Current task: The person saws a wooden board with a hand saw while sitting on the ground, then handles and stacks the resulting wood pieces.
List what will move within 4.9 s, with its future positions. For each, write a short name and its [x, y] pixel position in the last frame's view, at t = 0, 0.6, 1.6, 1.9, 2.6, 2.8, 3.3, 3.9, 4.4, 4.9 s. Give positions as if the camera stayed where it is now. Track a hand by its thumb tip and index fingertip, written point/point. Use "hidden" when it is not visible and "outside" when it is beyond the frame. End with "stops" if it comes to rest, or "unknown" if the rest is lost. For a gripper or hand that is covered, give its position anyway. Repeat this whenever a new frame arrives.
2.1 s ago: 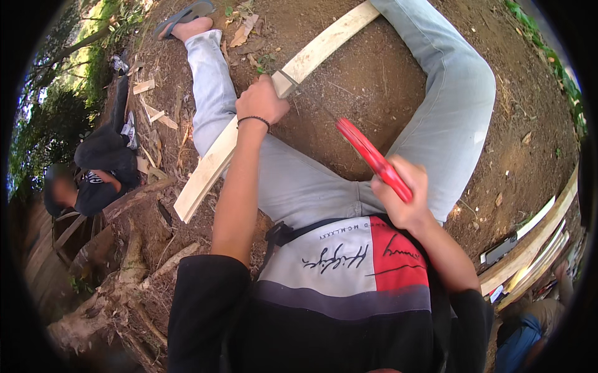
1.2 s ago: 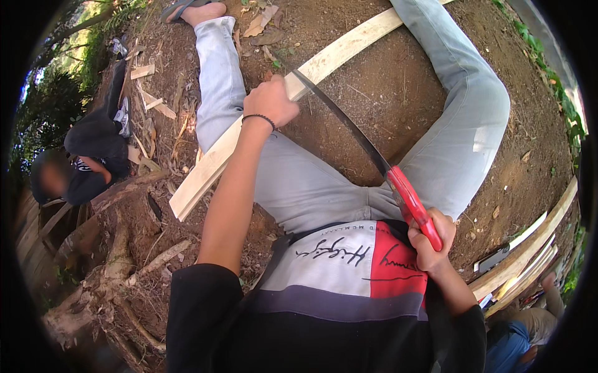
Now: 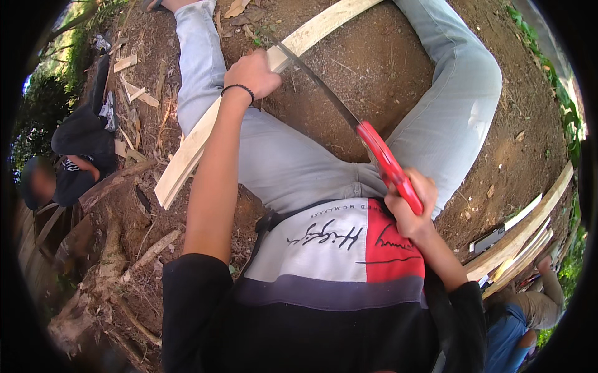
hand saw with red handle and blue blade: [349, 116] [347, 106] [353, 111] [346, 108] [325, 75] [355, 109] [352, 107] [352, 104] [352, 101] [370, 139]
right hand: [387, 182]/[388, 180] [386, 170]/[387, 169] [385, 173]/[389, 171] [386, 166]/[388, 164] [378, 147]/[379, 144] [392, 172]/[392, 168] [403, 174]/[401, 167] [409, 188]/[408, 184] [408, 188]/[406, 183] [382, 164]/[383, 162]

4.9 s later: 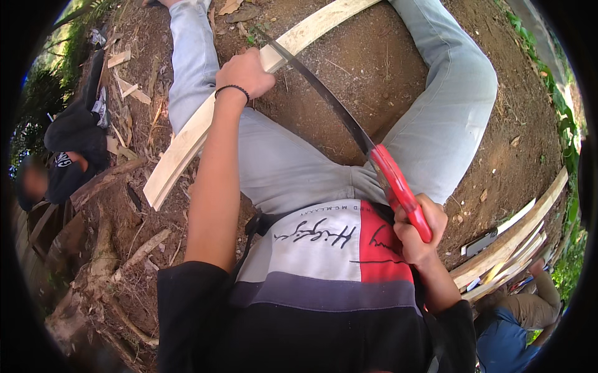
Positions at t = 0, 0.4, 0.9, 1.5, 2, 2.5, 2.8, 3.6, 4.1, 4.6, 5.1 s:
hand saw with red handle and blue blade: [363, 138] [338, 95] [358, 134] [348, 123] [346, 113] [318, 74] [316, 71] [318, 76] [338, 114] [344, 125] [524, 183]
long pale wooden board: [341, 10] [326, 15] [344, 7] [346, 11] [331, 12] [334, 12] [330, 13] [324, 9] [350, 0] [332, 7] outside
short pale wooden slat: [188, 137] [190, 131] [188, 136] [190, 135] [187, 130] [186, 130] [188, 131] [184, 130] [186, 129] [180, 126] [191, 128]
right hand: [374, 164]/[376, 163] [394, 181]/[392, 178] [387, 192]/[387, 191] [382, 177]/[379, 174] [387, 180]/[387, 178] [365, 152]/[364, 152] [375, 161]/[374, 160] [367, 153]/[367, 151] [371, 168]/[369, 165] [389, 211]/[390, 204] [485, 221]/[492, 221]

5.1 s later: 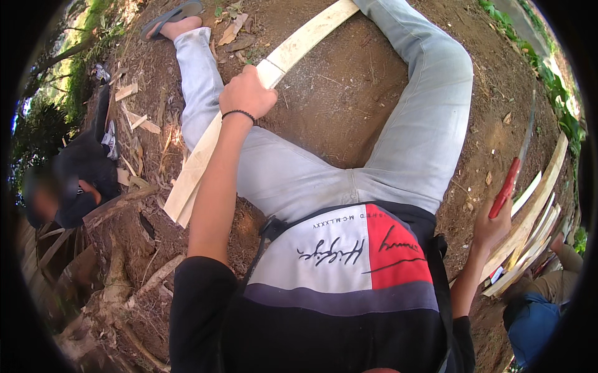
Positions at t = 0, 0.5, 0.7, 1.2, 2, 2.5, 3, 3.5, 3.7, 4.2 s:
hand saw with red handle and blue blade: [521, 154] [492, 127] stops
long pale wooden board: [336, 15] [339, 9] [348, 14] [350, 14] [347, 18] [349, 21] [344, 25] [343, 30] [343, 32] [349, 27]
short pale wooden slat: [203, 151] [210, 147] [221, 152] [257, 151] [261, 159] [277, 158] [286, 166] [291, 155] [291, 156] [268, 182]
short pale wooden slat: hidden [207, 180] [217, 183] [229, 176] [252, 163] [285, 159] [277, 171] [269, 177] [269, 177] [285, 181]
left hand: [267, 92]/[251, 81] [270, 94]/[254, 84] [282, 96]/[263, 86] [293, 99]/[277, 89] [297, 98]/[297, 102] [308, 95]/[305, 106] [289, 84]/[306, 104] [286, 81]/[298, 91] [283, 83]/[299, 94] [270, 87]/[287, 98]
right hand: [492, 197]/[499, 196] [344, 46]/[309, 23] [316, 53]/[295, 40] [321, 57]/[302, 40] [321, 60]/[307, 48] [323, 63]/[310, 50] [322, 67]/[307, 51] [323, 62]/[304, 51] [323, 63]/[305, 54] [326, 66]/[307, 55]

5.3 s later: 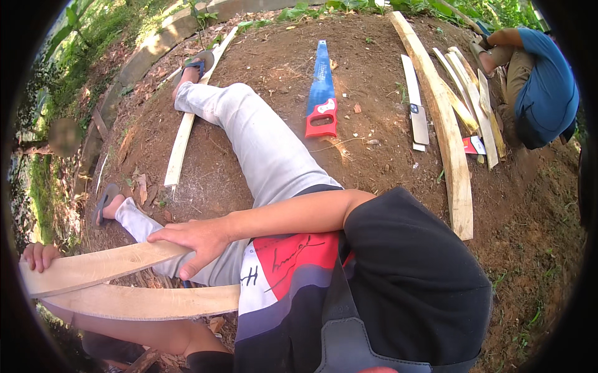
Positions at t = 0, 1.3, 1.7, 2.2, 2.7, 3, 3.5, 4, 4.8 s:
short pale wooden slat: [103, 265] [131, 212] [132, 219] [150, 228] [152, 223] [153, 226] [151, 228] [162, 232] [155, 223]
short pale wooden slat: [136, 302] [157, 235] [144, 228] [154, 232] [154, 227] [155, 231] [153, 233] [164, 237] [157, 228]
left hand: [30, 256]/[34, 260] [144, 242]/[151, 219] [147, 239]/[154, 210] [152, 229]/[158, 212] [151, 231]/[158, 211] [148, 238]/[154, 217] [148, 241]/[152, 216] [151, 241]/[155, 220] [151, 233]/[160, 212]
right hand: [188, 281]/[155, 241] [194, 227]/[168, 202] [191, 229]/[167, 215] [214, 231]/[184, 206] [212, 228]/[189, 208] [207, 231]/[191, 205] [200, 230]/[185, 208] [196, 230]/[191, 207] [208, 236]/[187, 215]

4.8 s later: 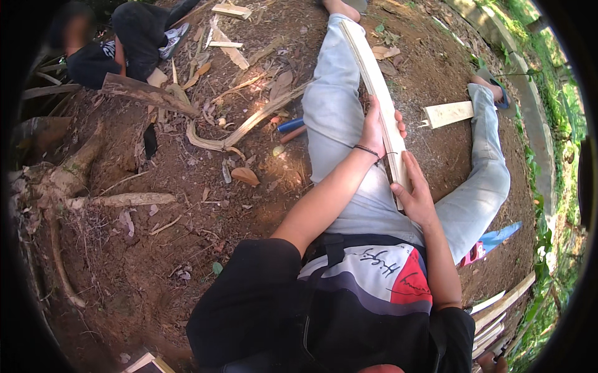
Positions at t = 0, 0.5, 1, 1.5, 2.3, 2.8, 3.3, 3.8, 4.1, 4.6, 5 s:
short pale wooden slat: [384, 103] [381, 105] [374, 122] [349, 107] [347, 103] [351, 109] [353, 110] [375, 108] [373, 113] [376, 118] [381, 101]
short pale wooden slat: [377, 105] [376, 107] [366, 122] [341, 107] [340, 103] [343, 110] [345, 111] [368, 109] [366, 115] [371, 120] [375, 100]
smooth whitish wooden slat: [488, 302] [488, 302] [488, 302] [488, 302] [488, 302] [488, 302] [480, 311] [511, 280] [433, 105] [385, 109] [388, 101]
smartphone in grey case: [462, 318] [462, 318] [462, 318] [463, 314] [433, 348] [437, 345] [438, 331] hidden hidden hidden hidden
left hand: [367, 95]/[393, 104] [356, 91]/[386, 102] [344, 81]/[371, 97] [335, 76]/[362, 92] [337, 73]/[360, 91] [339, 79]/[363, 96] [341, 79]/[366, 96] [352, 85]/[383, 99] [346, 92]/[381, 100] [352, 94]/[387, 101] [375, 98]/[393, 111]
right hand: [392, 186]/[406, 153] [385, 182]/[394, 160] [391, 177]/[401, 159] [464, 306]/[465, 322] [426, 343]/[428, 358] [431, 339]/[440, 352] [450, 306]/[447, 320] [485, 284]/[489, 275] [431, 204]/[450, 181] [397, 183]/[414, 163] [390, 182]/[410, 154]

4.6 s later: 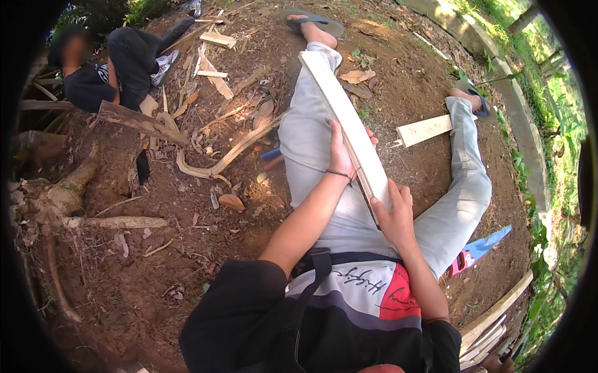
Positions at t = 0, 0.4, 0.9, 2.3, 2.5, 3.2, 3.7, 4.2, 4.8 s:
short pale wooden slat: [351, 142] [356, 125] [367, 133] [414, 135] [390, 136] [371, 115] [350, 119] [364, 158] [367, 159]
short pale wooden slat: [347, 145] [349, 125] [361, 132] [366, 141] [365, 140] [365, 144] [357, 155] [350, 131] [349, 130]
smooth whitish wooden slat: [358, 133] [361, 126] [375, 133] [423, 118] [399, 121] [392, 124] [378, 127] stops
left hand: [328, 121]/[362, 125] [349, 123]/[368, 134] [358, 127]/[383, 137] [371, 132]/[369, 120] [372, 132]/[368, 118] [369, 133]/[375, 124] [371, 134]/[367, 119] stops
right hand: [374, 203]/[390, 182] [368, 203]/[387, 174] [372, 200]/[374, 185] [411, 189]/[423, 178] [396, 191]/[410, 179] [389, 196]/[408, 179] [386, 202]/[405, 179] [385, 198]/[405, 179] [388, 196]/[410, 177]

